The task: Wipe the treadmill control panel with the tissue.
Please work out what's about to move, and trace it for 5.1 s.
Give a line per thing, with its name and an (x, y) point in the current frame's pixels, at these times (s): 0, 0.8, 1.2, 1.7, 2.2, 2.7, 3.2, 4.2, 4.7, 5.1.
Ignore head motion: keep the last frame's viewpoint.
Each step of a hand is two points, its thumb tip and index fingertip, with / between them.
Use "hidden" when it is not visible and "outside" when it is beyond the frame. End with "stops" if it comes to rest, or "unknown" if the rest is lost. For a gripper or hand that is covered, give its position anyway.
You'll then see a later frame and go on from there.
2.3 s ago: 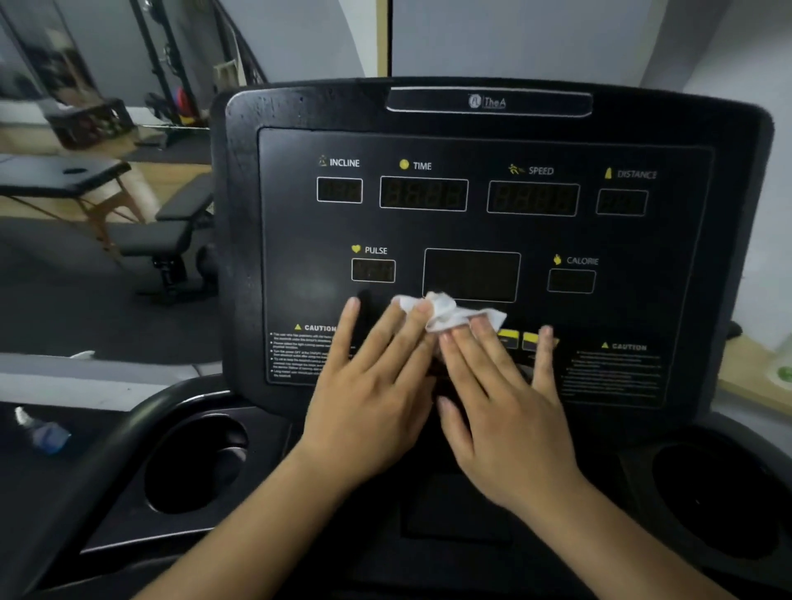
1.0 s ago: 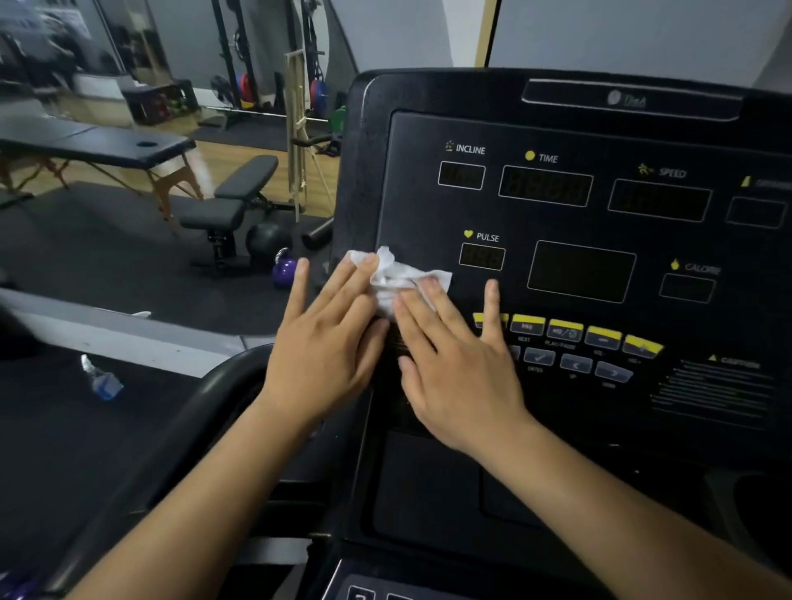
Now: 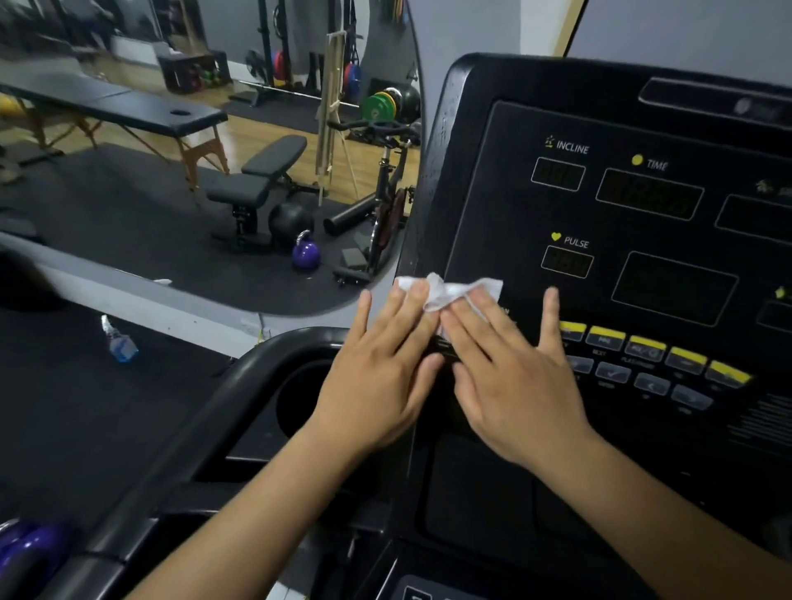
white tissue: (445, 293) (473, 319) (515, 317) (586, 331) (652, 311) (748, 327) outside outside outside outside
left hand: (435, 352)/(430, 304) (465, 375)/(463, 327) (512, 380)/(503, 325) (578, 400)/(568, 339) (632, 391)/(616, 327) (737, 404)/(711, 339) outside/(786, 351) outside outside outside
right hand: (459, 366)/(454, 310) (467, 400)/(481, 343) (510, 396)/(521, 337) (578, 406)/(588, 350) (649, 380)/(658, 325) (740, 398)/(746, 341) outside outside outside outside

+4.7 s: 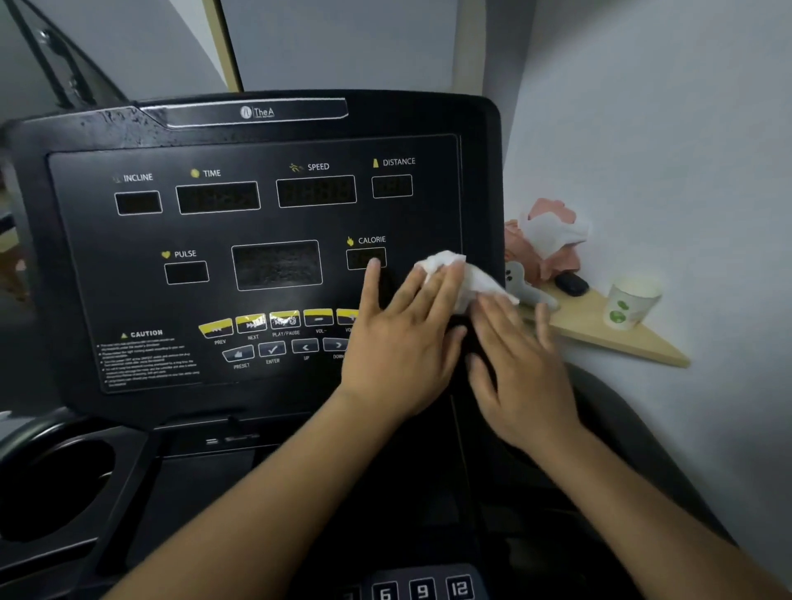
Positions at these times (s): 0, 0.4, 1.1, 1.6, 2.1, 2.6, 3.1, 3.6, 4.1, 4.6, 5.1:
white tissue: (468, 281) (451, 287) (415, 306) (371, 314) (322, 326) (273, 323) (222, 327) (166, 336) (120, 354) (104, 368) (121, 386)
left hand: (454, 327)/(444, 271) (442, 369)/(430, 313) (410, 361)/(393, 311) (366, 367)/(353, 320) (310, 382)/(301, 336) (267, 379)/(255, 333) (216, 395)/(198, 351) (150, 405)/(132, 368) (106, 431)/(94, 398) (86, 414)/(79, 380) (103, 432)/(106, 400)
right hand: (473, 355)/(474, 305) (475, 332)/(472, 290) (427, 386)/(428, 339) (386, 389)/(389, 341) (349, 393)/(349, 347) (309, 385)/(306, 339) (259, 372)/(258, 331) (209, 371)/(202, 331) (164, 372)/(157, 337) (132, 404)/(138, 365) (142, 411)/(158, 381)

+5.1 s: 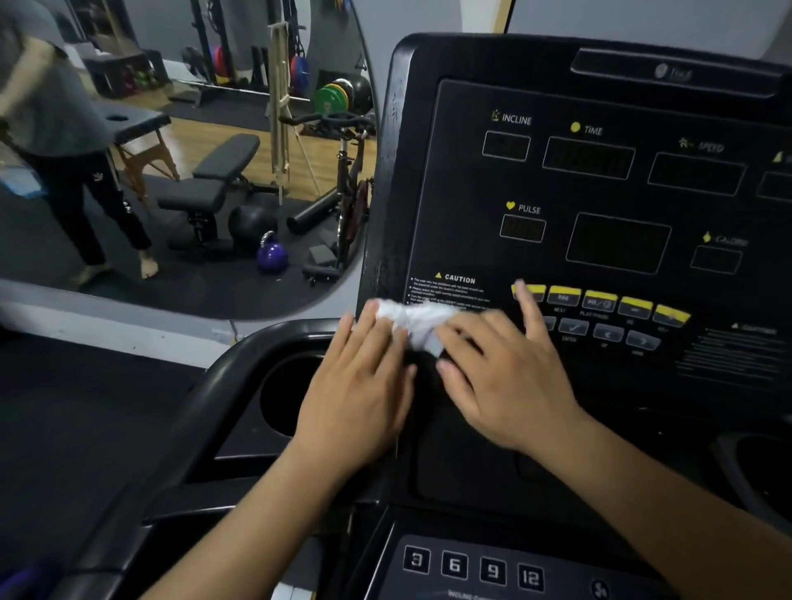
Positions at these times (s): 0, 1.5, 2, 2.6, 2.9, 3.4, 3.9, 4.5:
white tissue: (418, 323) (419, 305) (431, 313) (441, 337) (451, 340) (471, 333) (469, 348) (499, 364)
left hand: (400, 362)/(390, 330) (384, 310)/(397, 297) (399, 310)/(376, 310) (435, 298)/(468, 311) (428, 355)/(414, 349) (455, 310)/(452, 311) (427, 292)/(439, 312) (458, 353)/(448, 288)
right hand: (448, 354)/(450, 327) (473, 340)/(466, 326) (525, 280)/(519, 291) (487, 293)/(463, 289) (487, 302)/(474, 271) (494, 328)/(489, 265) (501, 334)/(503, 321) (504, 303)/(484, 311)

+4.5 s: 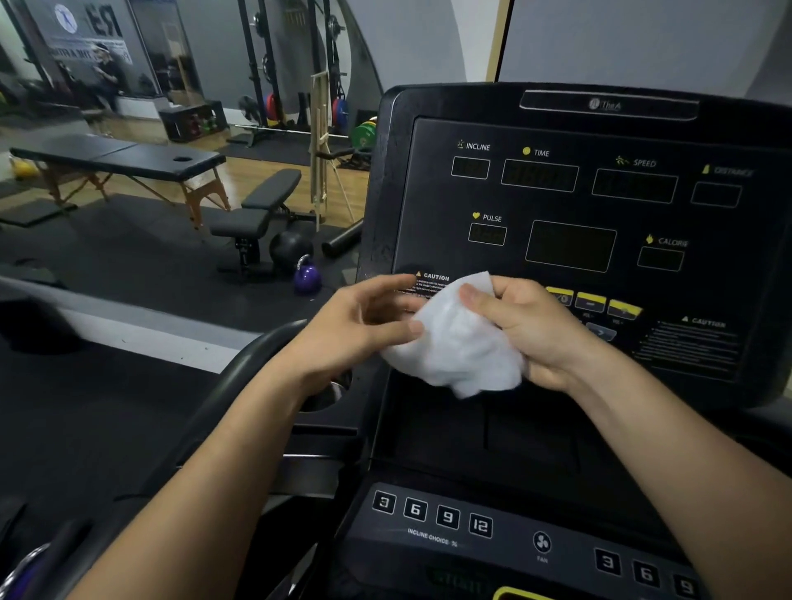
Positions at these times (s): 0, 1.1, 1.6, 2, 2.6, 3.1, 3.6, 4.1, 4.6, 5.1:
white tissue: (455, 339) (427, 325) (417, 302) (446, 314) (512, 321) (601, 364) (715, 368) (584, 364) (391, 306) (430, 422)
left hand: (420, 328)/(417, 279) (393, 321)/(396, 319) (415, 359)/(416, 313) (459, 374)/(449, 330) (527, 384)/(516, 333) (622, 437)/(593, 380) (734, 447)/(726, 375) (568, 423)/(564, 372) (367, 334)/(389, 317) (420, 451)/(433, 443)
right hand: (456, 288)/(444, 297) (460, 321)/(460, 305) (424, 359)/(445, 320) (470, 354)/(471, 323) (530, 375)/(531, 340) (622, 418)/(616, 374) (748, 420)/(737, 381) (623, 406)/(613, 362) (413, 356)/(406, 320) (466, 459)/(436, 420)

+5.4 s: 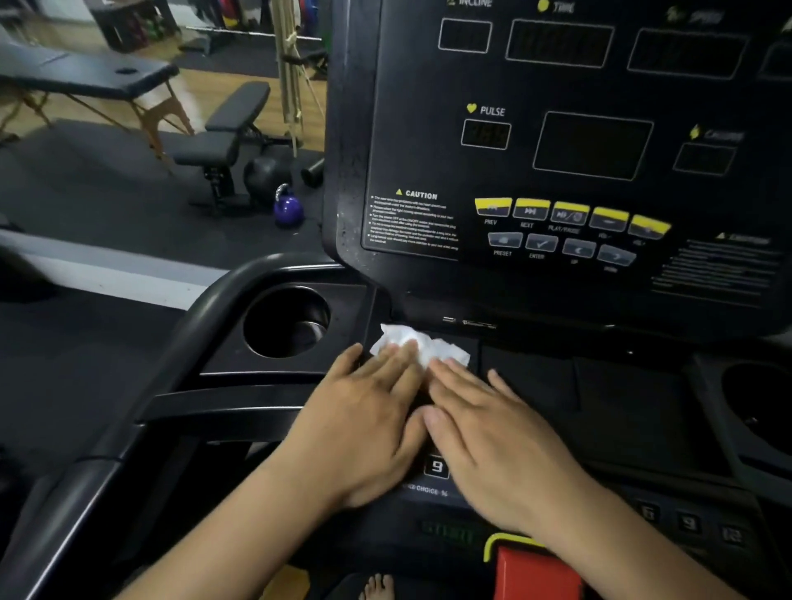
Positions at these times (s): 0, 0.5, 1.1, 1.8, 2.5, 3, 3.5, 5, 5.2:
white tissue: (421, 348) (423, 348) (400, 351) (422, 350) (658, 396) (662, 380) (704, 426) (518, 459) (439, 448)
left hand: (424, 404)/(413, 371) (426, 388)/(418, 358) (415, 393)/(406, 337) (446, 405)/(439, 345) (701, 469)/(675, 392) (689, 452)/(673, 377) (766, 526)/(700, 441) (518, 541)/(500, 466) (439, 525)/(435, 450)
right hand: (421, 395)/(416, 360) (427, 373)/(424, 348) (414, 392)/(410, 352) (438, 396)/(439, 355) (762, 458)/(659, 405) (729, 411)/(646, 389) (765, 490)/(703, 437) (537, 522)/(527, 466) (449, 506)/(449, 447)

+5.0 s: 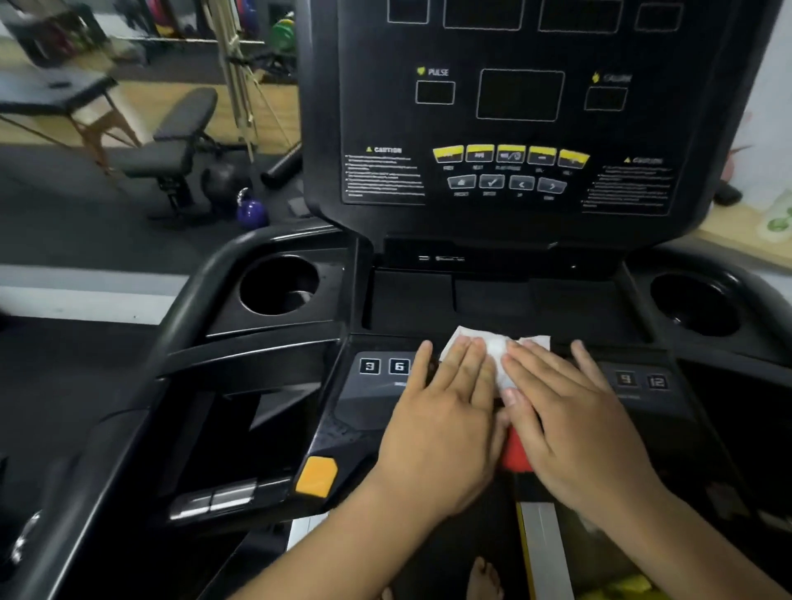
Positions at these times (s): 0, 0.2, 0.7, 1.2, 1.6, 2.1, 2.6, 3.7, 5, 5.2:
white tissue: (491, 350) (428, 348) (364, 395) (364, 417) (367, 396) (365, 358) (407, 336) (447, 345) (576, 384) (592, 359)
left hand: (498, 407)/(479, 363) (435, 400)/(425, 357) (357, 446)/(361, 396) (353, 491)/(353, 432) (357, 453)/(366, 400) (359, 406)/(381, 357) (420, 390)/(408, 333) (474, 399)/(445, 341) (612, 461)/(560, 397) (624, 427)/(580, 362)
right hand: (510, 387)/(500, 359) (441, 381)/(436, 352) (356, 454)/(372, 403) (354, 487)/(371, 425) (363, 452)/(375, 402) (380, 420)/(381, 369) (428, 389)/(419, 334) (468, 401)/(455, 342) (601, 450)/(581, 398) (617, 426)/(585, 371)

